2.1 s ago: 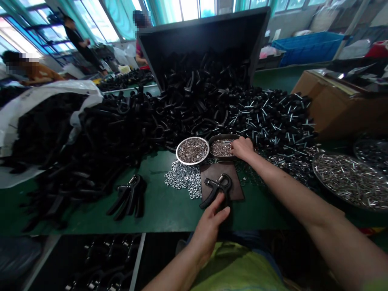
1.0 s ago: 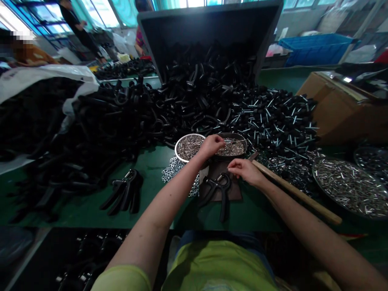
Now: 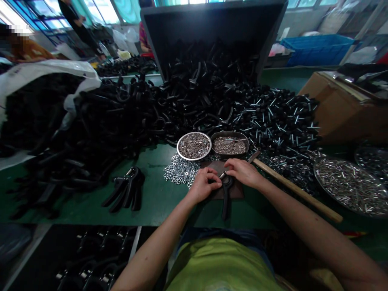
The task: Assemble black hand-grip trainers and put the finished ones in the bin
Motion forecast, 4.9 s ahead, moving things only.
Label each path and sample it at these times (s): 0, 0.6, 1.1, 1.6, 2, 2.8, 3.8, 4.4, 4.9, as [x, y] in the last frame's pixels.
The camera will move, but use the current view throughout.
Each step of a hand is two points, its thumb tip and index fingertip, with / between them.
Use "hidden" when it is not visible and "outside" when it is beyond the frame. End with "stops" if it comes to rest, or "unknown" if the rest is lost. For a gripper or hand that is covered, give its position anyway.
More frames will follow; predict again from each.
wooden-handled hammer: [291, 187] [295, 183] [251, 179] [258, 182] [258, 190] [274, 176] [293, 188] stops
black hand-grip trainer: [223, 189] [224, 189] [224, 189] [222, 190] [222, 190] [121, 185] hidden [133, 187] [133, 187]
black hand-grip trainer (main handle): hidden hidden hidden hidden hidden hidden [161, 121] [163, 177] [175, 179]
left hand: [220, 184]/[221, 184] [222, 184]/[221, 184] [221, 184]/[218, 178] [217, 192]/[211, 181] [214, 196]/[209, 194] [114, 186]/[110, 188] [166, 123]/[165, 123] [170, 180]/[169, 179] [173, 183]/[173, 183]
right hand: [230, 171]/[227, 168] [273, 171]/[275, 170] [253, 183]/[243, 169] [265, 187]/[254, 170] [257, 197]/[243, 180] [279, 183]/[276, 165] [283, 159]/[274, 160] [282, 150]/[284, 149] [286, 152]/[284, 154]

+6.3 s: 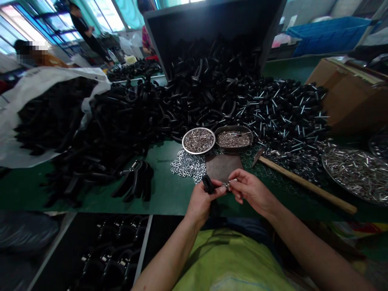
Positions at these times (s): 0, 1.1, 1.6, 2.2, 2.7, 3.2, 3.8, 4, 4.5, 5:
black hand-grip trainer (main handle): [209, 186] [230, 197] [218, 197] [226, 196] [221, 198] [216, 190] [216, 190] [216, 190] [217, 190] [215, 184]
small metal spring: [227, 184] [236, 182] [219, 176] [227, 177] [228, 179] [212, 171] [212, 171] [212, 171] [213, 172] [212, 167]
adjusting screw with black knob: hidden hidden hidden hidden hidden [234, 180] [225, 186] [226, 183] [223, 185] [224, 180]
left hand: [226, 188]/[221, 185] [246, 204]/[238, 200] [224, 184]/[226, 191] [229, 181]/[232, 195] [219, 178]/[230, 192] [213, 174]/[216, 181] unknown
right hand: [229, 182]/[229, 180] [231, 187]/[229, 184] [254, 177]/[255, 179] [230, 184]/[227, 185] [265, 137]/[264, 132] [240, 182]/[234, 177] [224, 189]/[222, 183] [224, 188]/[219, 181] [227, 187]/[217, 181] [222, 181]/[221, 176]

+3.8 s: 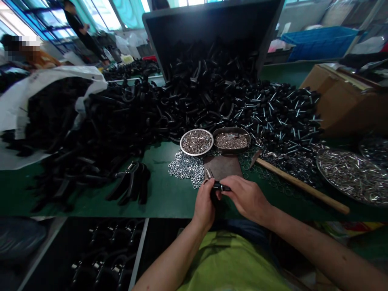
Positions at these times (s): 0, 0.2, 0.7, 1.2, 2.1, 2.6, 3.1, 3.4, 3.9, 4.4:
black hand-grip trainer (main handle): [215, 192] [214, 192] [215, 192] [214, 186] [219, 179] [219, 181] [219, 183] [222, 181] [216, 178] [211, 181]
small metal spring: [211, 173] [211, 173] [212, 174] [211, 169] [223, 171] [223, 173] [224, 172] [224, 172] [223, 171] [213, 164]
right hand: [223, 191]/[221, 185] [223, 190]/[218, 183] [226, 188]/[216, 183] [221, 183]/[220, 178] [200, 144]/[199, 145] [215, 160]/[213, 162] [218, 177]/[215, 176] [227, 152]/[224, 153] [233, 139]/[233, 139] [234, 139]/[233, 139]

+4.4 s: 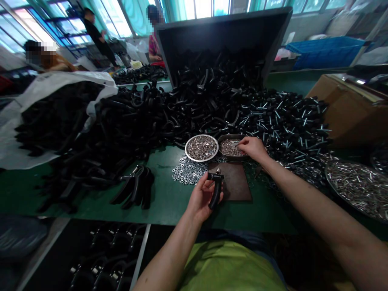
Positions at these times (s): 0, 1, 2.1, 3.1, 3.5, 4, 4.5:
wooden-handled hammer: [300, 192] [300, 192] [302, 189] [290, 188] [301, 191] stops
black hand-grip trainer (main handle): [216, 189] [221, 191] [223, 186] [223, 185] [232, 184] [244, 198] [243, 199]
small metal spring: [218, 171] [224, 173] [229, 176] [229, 177] hidden hidden hidden
left hand: [208, 174]/[218, 177] [213, 176]/[224, 179] [228, 197]/[222, 180] [229, 195]/[220, 179] [239, 192]/[227, 178] [141, 142]/[147, 139] [147, 149]/[146, 142]
right hand: [239, 146]/[238, 147] [227, 184]/[232, 183] [284, 183]/[288, 183] [274, 185]/[269, 174] [237, 181]/[234, 171] [235, 180]/[237, 184] [237, 179]/[237, 181]

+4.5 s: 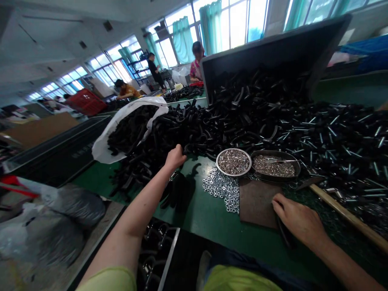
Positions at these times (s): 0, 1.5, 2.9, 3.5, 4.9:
wooden-handled hammer: [349, 218] [349, 218] [349, 218] [349, 218] outside
black hand-grip trainer (main handle): [284, 230] [267, 223] [257, 212] [257, 212] [263, 212]
curved black plastic handle: [184, 154] [252, 208] [246, 215] [246, 215] hidden
left hand: [185, 158]/[185, 152] [275, 229]/[257, 191] [229, 164]/[229, 164] [230, 164]/[230, 164] [260, 205]/[266, 207]
right hand: [276, 203]/[275, 205] [267, 209]/[263, 221] [240, 164]/[239, 164] [261, 181]/[258, 182] [338, 207]/[335, 197]

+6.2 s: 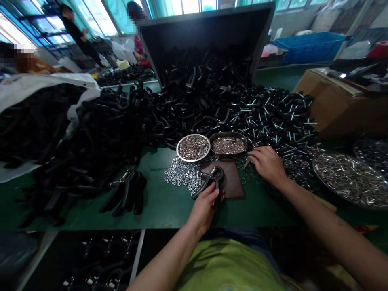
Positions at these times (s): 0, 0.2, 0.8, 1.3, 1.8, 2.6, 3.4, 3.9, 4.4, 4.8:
wooden-handled hammer: [315, 197] [315, 197] [315, 197] [315, 197] [315, 197] [315, 197] [315, 197] [288, 177] [248, 171] [249, 178]
black hand-grip trainer (main handle): [212, 184] [217, 185] stops
left hand: [220, 189]/[219, 182] [226, 197]/[224, 187] [222, 146]/[221, 146] [223, 142]/[224, 142] [214, 180]/[215, 179] [215, 181]/[215, 180] [217, 181]/[217, 179] [214, 184]/[218, 180] [210, 189]/[217, 178] [210, 190]/[213, 181]
right hand: [251, 157]/[248, 155] [233, 149]/[233, 149] [233, 145]/[232, 144] [235, 146]/[231, 144] [221, 161]/[220, 160] [213, 169]/[215, 169] [252, 168]/[250, 163] [273, 169]/[268, 162] [248, 178]/[240, 162] [253, 180]/[243, 165]

